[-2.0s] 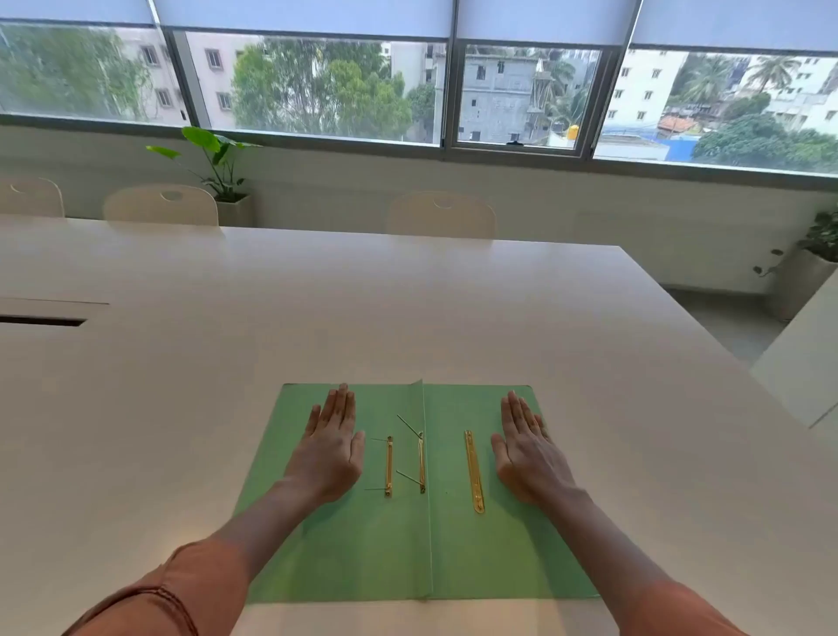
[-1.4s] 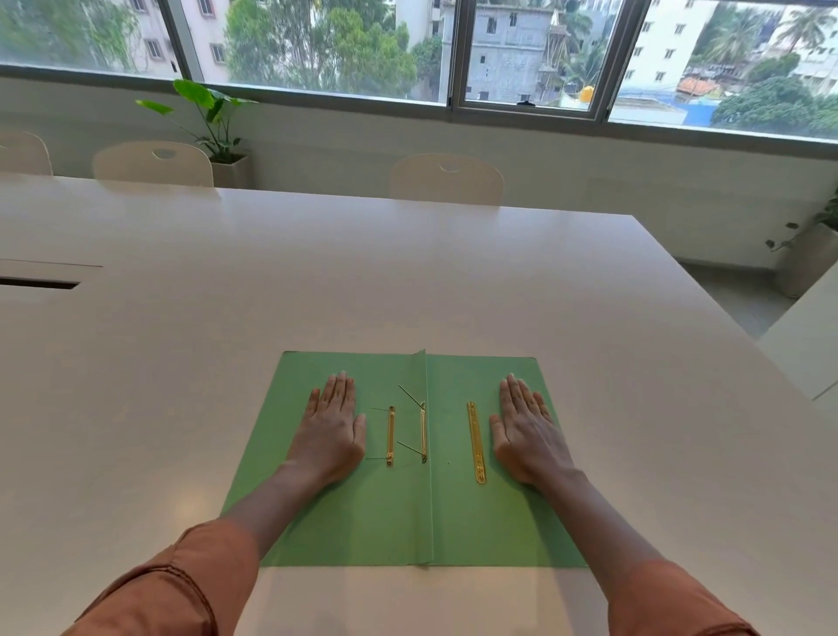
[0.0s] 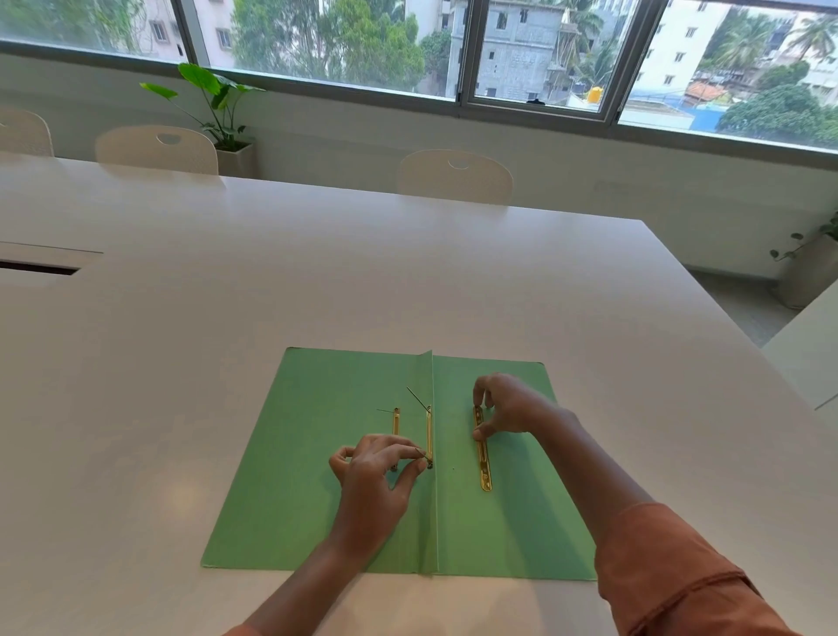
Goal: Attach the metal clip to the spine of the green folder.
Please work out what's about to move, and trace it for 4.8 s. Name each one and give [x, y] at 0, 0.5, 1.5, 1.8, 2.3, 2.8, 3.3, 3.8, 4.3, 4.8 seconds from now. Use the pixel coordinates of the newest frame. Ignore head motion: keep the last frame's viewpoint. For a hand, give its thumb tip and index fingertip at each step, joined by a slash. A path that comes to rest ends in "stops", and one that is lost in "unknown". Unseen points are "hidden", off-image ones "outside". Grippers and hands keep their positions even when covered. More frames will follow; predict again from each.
gold metal clip bar: [482, 449] [476, 457] [425, 425] [421, 427] [422, 427] [423, 424] [425, 425] [431, 439] stops
left hand: [425, 469]/[424, 458] [427, 463]/[425, 453] [425, 465]/[424, 450] [423, 466]/[426, 450] [419, 462]/[423, 450] [411, 397]/[413, 384] [419, 401]/[423, 390] [410, 429]/[413, 400] [433, 474]/[434, 431] [434, 474]/[434, 433]
right hand: [474, 439]/[478, 405] [474, 446]/[485, 411] [417, 405]/[419, 379] [415, 409]/[416, 381] [417, 410]/[417, 380] [417, 410]/[418, 374] [421, 410]/[422, 373] [422, 420]/[430, 389] [428, 424]/[433, 394] [437, 412]/[441, 408]

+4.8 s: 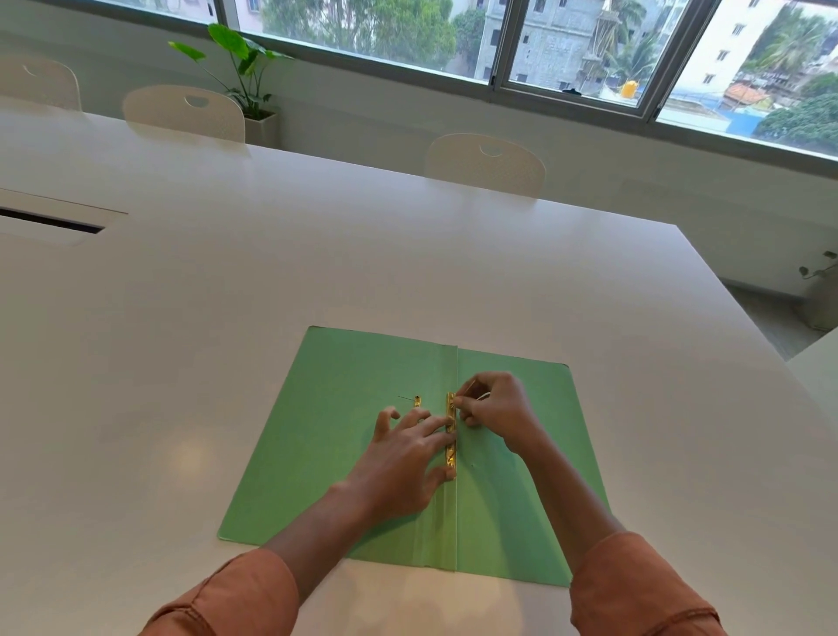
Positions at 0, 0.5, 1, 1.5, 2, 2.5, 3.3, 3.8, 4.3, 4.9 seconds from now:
left hand: [453, 469]/[455, 428] [454, 469]/[455, 429] [454, 468]/[455, 431] [455, 469]/[456, 429] [453, 470]/[455, 431] [454, 468]/[457, 432] [457, 444]/[454, 438] [460, 439]/[455, 436] stops
right hand: [458, 406]/[462, 402] [456, 401]/[458, 398] [457, 397]/[450, 392] [454, 400]/[453, 392] [455, 402]/[459, 397] [453, 399]/[467, 400] [468, 478]/[457, 481] [465, 480]/[467, 496] [464, 485]/[467, 496] [450, 492]/[444, 508]

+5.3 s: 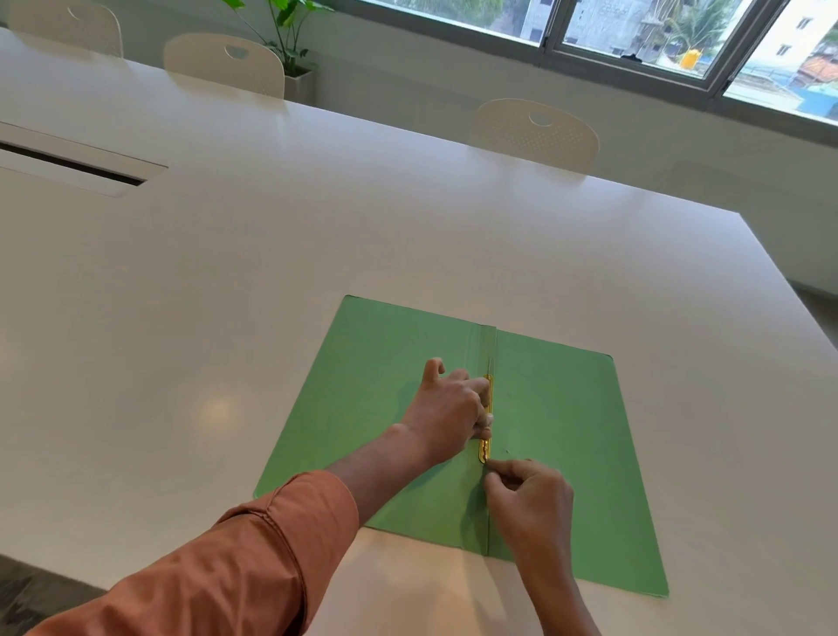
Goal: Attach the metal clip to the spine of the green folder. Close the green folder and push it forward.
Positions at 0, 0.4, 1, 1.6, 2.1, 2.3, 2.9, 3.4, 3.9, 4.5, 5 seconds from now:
green folder: [481, 429] [481, 429] [481, 429] [480, 426] [483, 426] [482, 427] [564, 424] [558, 448] [564, 441] [475, 335] [344, 275]
left hand: [494, 424]/[487, 422] [490, 429]/[491, 418] [363, 326]/[334, 304] [362, 309]/[343, 298] [369, 287]/[362, 284] [382, 253]/[382, 271] [537, 426]/[526, 403] [510, 435]/[473, 406] [514, 449]/[499, 406] [405, 346]/[396, 306] [284, 284]/[278, 258]
right hand: [489, 476]/[483, 464] [478, 493]/[483, 480] [473, 522]/[494, 489] [476, 527]/[493, 492] [486, 524]/[497, 495] [505, 515]/[506, 492] [743, 443]/[652, 433] [618, 522]/[657, 488] [607, 527]/[663, 492] [544, 422]/[555, 377] [392, 339]/[388, 306]

